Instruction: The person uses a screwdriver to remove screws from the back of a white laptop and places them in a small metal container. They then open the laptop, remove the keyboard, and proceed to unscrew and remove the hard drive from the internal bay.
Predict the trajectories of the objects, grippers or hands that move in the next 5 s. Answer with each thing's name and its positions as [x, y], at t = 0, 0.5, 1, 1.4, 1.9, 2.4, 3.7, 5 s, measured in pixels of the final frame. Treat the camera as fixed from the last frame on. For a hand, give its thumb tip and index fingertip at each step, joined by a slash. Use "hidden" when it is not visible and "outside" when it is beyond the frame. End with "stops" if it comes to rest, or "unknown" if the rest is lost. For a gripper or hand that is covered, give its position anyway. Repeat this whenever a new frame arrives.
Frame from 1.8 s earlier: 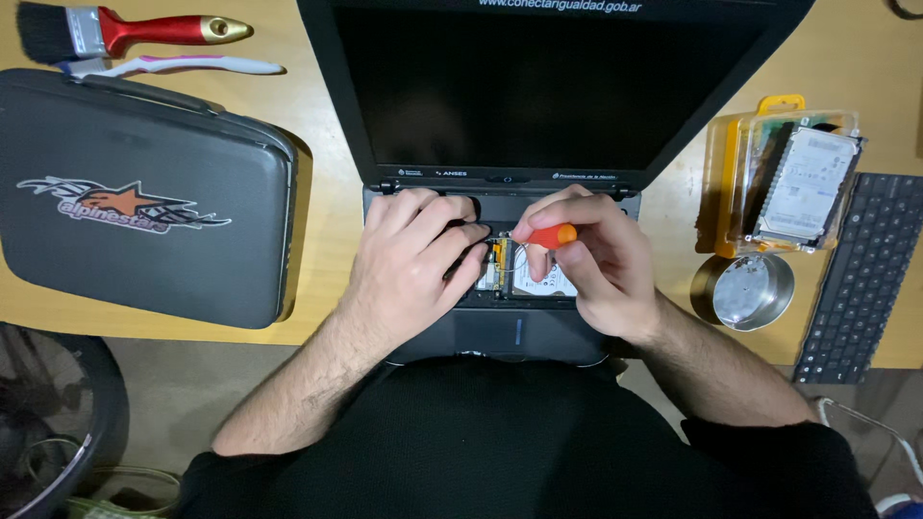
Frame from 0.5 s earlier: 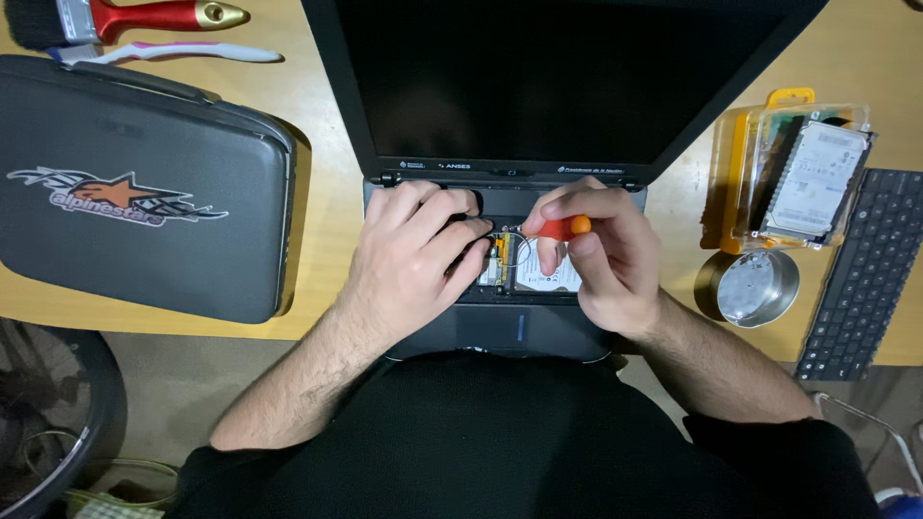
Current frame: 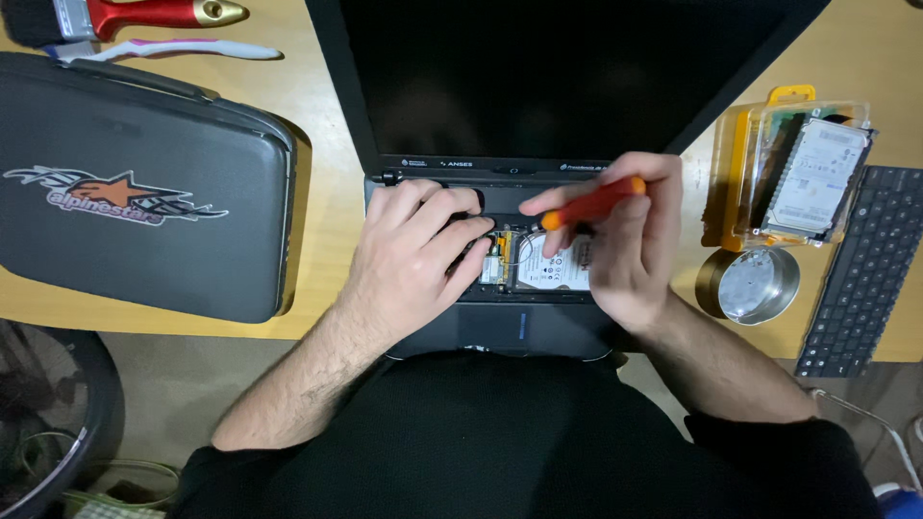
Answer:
orange-red screwdriver: [577, 211] [631, 252] [858, 346] [760, 332] [717, 309] [643, 326] [544, 311] [542, 310]
small round metal container: [759, 285] [759, 285] [759, 285] [722, 293] [680, 237] stops
left hand: [486, 235]/[486, 222] [539, 277]/[534, 250] [605, 315]/[605, 301] [661, 318]/[669, 309] [657, 264]/[667, 260] [491, 305]/[479, 282] [506, 309]/[497, 251] [510, 297]/[493, 241]
right hand: [633, 199]/[604, 187] [626, 246]/[658, 240] [819, 333]/[816, 298] [684, 322]/[770, 282] [663, 281]/[714, 296] [624, 330]/[618, 311] [524, 287]/[522, 287] [525, 289]/[510, 283]

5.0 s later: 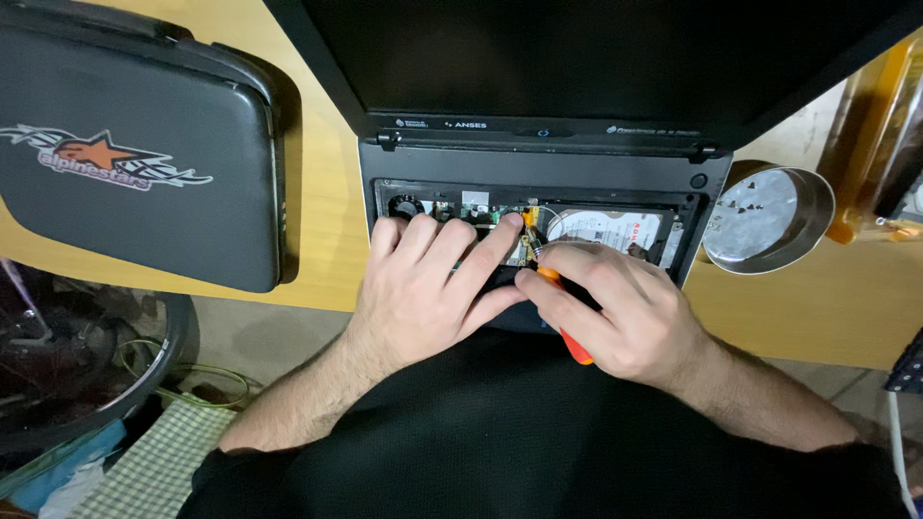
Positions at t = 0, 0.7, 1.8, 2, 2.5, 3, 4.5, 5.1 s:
orange-red screwdriver: [562, 308] [558, 313] [549, 315] [553, 319] [584, 322] [604, 267] [599, 258] [607, 261]
left hand: [527, 287]/[512, 217] [531, 293]/[513, 217] [522, 291]/[515, 223] [524, 286]/[515, 222] [529, 286]/[514, 230] [525, 286]/[509, 229] stops
right hand: [545, 280]/[527, 272] [540, 290]/[528, 275] [537, 287]/[518, 275] [533, 290]/[522, 281] [550, 296]/[565, 300] [560, 255]/[582, 255] [554, 245]/[581, 246] [563, 249]/[598, 244]

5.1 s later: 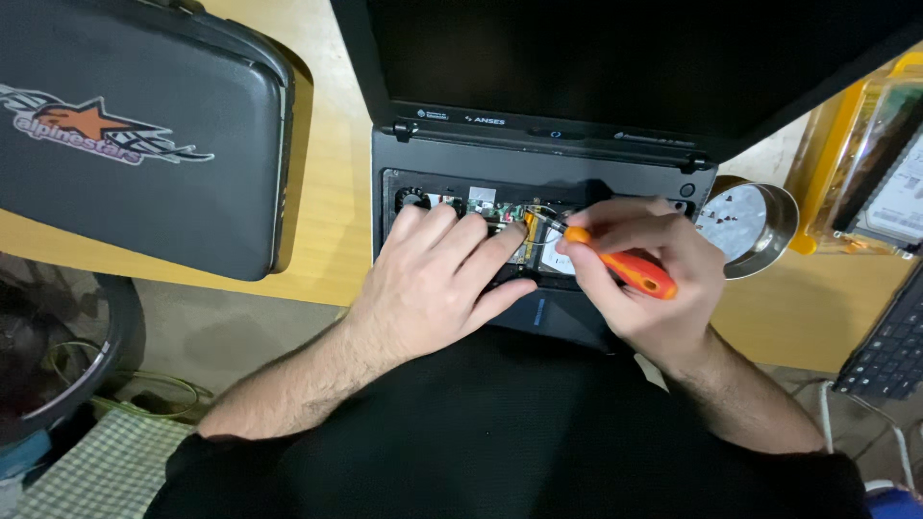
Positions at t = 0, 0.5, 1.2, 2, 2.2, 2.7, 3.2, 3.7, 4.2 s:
orange-red screwdriver: [609, 258] [808, 340] [712, 330] [783, 324] [769, 324] [685, 308] [693, 299] [661, 277] [690, 290]
left hand: [533, 283]/[513, 232] [520, 273]/[510, 232] [508, 253]/[500, 232] [509, 244]/[502, 239] [510, 245]/[502, 242] [508, 247]/[504, 231] [518, 246]/[510, 230] [536, 236]/[529, 232] [532, 239]/[527, 234]
right hand: [567, 246]/[602, 242] [761, 329]/[792, 314] [707, 341]/[666, 316] [784, 331]/[766, 301] [759, 330]/[752, 301] [650, 305]/[678, 287] [646, 287]/[676, 279] [649, 262]/[664, 265] [628, 270]/[669, 228]

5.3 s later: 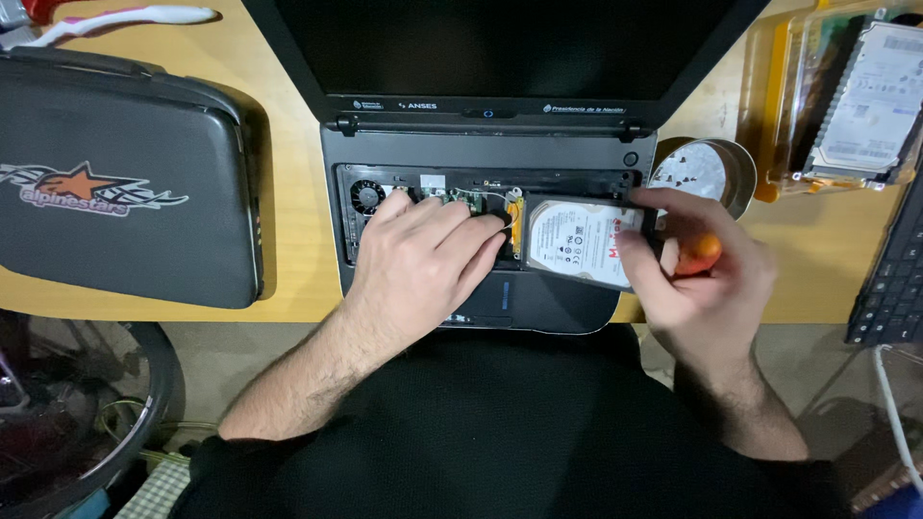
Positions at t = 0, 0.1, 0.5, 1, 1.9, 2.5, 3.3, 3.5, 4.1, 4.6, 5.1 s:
orange-red screwdriver: [697, 255] [705, 255] [751, 293] [698, 305] [663, 291] [538, 263] [498, 253] [493, 252] [505, 262] [577, 273] [611, 259]
hard drive with red writing and orange connector: [584, 241] [593, 240] [618, 263] [574, 283] [520, 327] [179, 172] [225, 27] [229, 23] [223, 30] stops
left hand: [497, 229]/[494, 226] [498, 226]/[493, 227] [514, 270]/[495, 225] [492, 269]/[492, 256] [479, 341]/[493, 298] [201, 222]/[175, 156] [277, 118]/[251, 55] [281, 120]/[249, 49] [273, 167]/[239, 84] [309, 200]/[291, 175] [437, 240]/[417, 232]
right hand: [625, 238]/[642, 201] [632, 233]/[645, 198] [670, 270]/[701, 230] [630, 284]/[663, 245] [605, 284]/[595, 231] [493, 275]/[481, 248] [452, 273]/[446, 250] [448, 272]/[441, 251] [458, 282]/[446, 257] [550, 292]/[528, 288] [613, 273]/[581, 249]

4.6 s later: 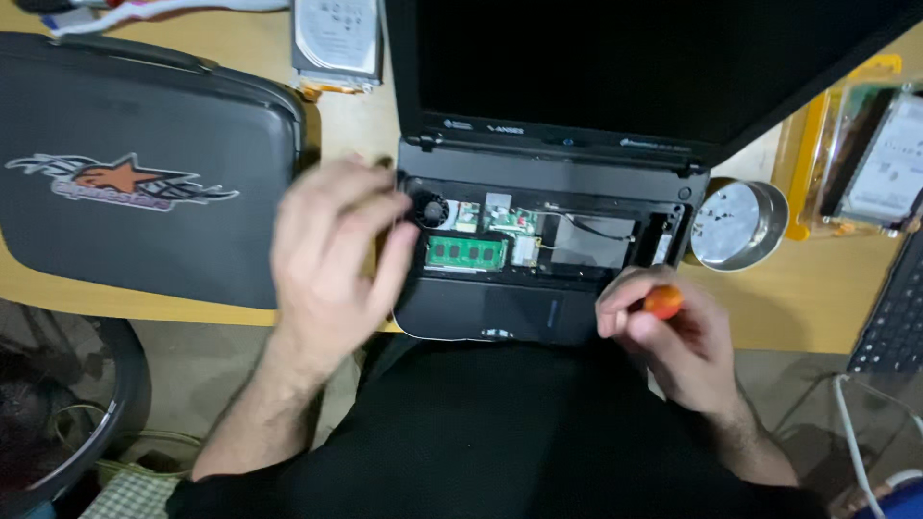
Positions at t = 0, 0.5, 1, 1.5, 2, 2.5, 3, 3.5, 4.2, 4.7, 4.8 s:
orange-red screwdriver: [659, 303] [690, 292] [634, 284] [612, 292] [578, 284] [572, 281] [570, 280] [577, 284] [626, 301] [632, 293] [615, 293]
left hand: [404, 216]/[392, 192] [513, 262]/[496, 253] [519, 271]/[526, 262] [520, 259]/[521, 259] [524, 259]/[517, 259] [522, 261]/[520, 255] [522, 261]/[521, 255] [527, 263]/[522, 252] [550, 254]/[550, 248] [514, 271]/[516, 267] [515, 277]/[518, 274]
right hand: [632, 319]/[606, 313] [697, 305]/[655, 280] [601, 289]/[613, 273] [597, 288]/[581, 277] [554, 243]/[554, 247] [559, 243]/[554, 249] [560, 243]/[553, 248] [553, 244]/[554, 249] [572, 268]/[581, 256] [610, 299]/[608, 258] [592, 297]/[592, 258]

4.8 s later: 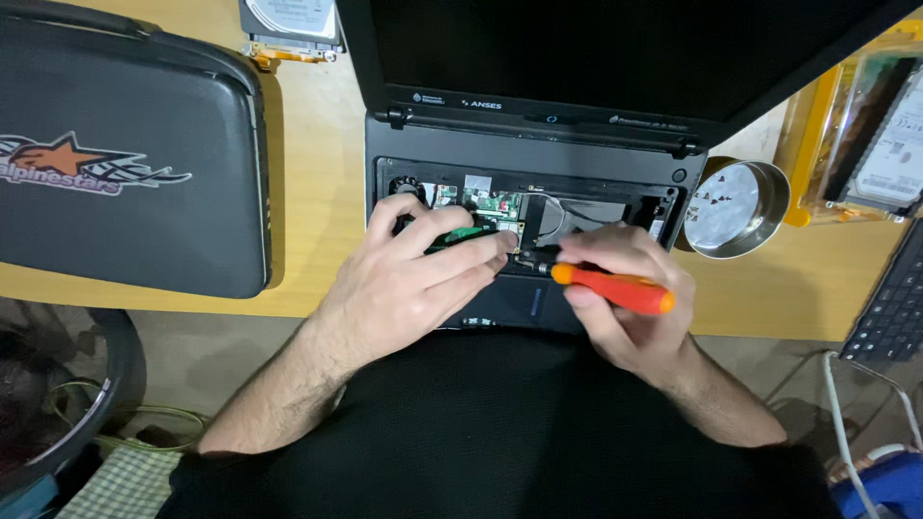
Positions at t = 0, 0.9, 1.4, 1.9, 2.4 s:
orange-red screwdriver: [598, 284] [571, 287] [546, 297] [538, 297] [554, 300]
right hand: [573, 288]/[574, 246] [536, 276]/[553, 263] [519, 305]/[554, 293] [538, 312]/[548, 311] [575, 332]/[561, 300]

